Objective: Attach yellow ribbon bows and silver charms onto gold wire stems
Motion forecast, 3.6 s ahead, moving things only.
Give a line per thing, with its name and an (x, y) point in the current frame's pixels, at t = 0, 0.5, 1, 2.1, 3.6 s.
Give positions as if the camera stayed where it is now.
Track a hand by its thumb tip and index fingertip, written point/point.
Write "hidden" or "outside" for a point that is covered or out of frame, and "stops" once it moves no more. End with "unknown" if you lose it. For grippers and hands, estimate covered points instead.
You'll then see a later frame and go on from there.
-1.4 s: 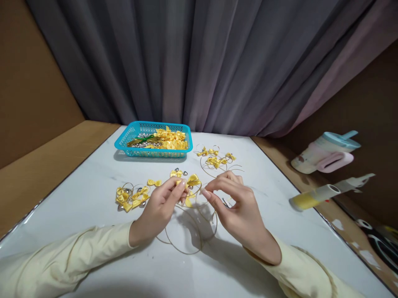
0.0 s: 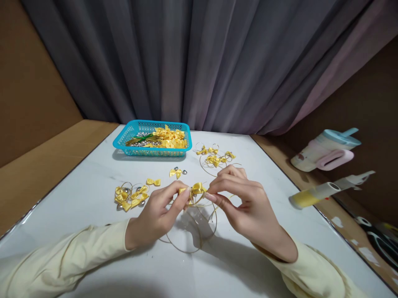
gold wire stem with yellow bows and silver charms: (197, 193) (197, 195) (197, 194) (199, 196) (200, 201)
left hand: (186, 191)/(186, 204) (186, 194)/(189, 204) (188, 193)/(190, 208) (188, 195)/(189, 207) (193, 201)/(189, 216)
right hand: (208, 191)/(209, 201) (209, 194)/(210, 205) (214, 192)/(210, 203) (210, 198)/(211, 213) (221, 205)/(216, 216)

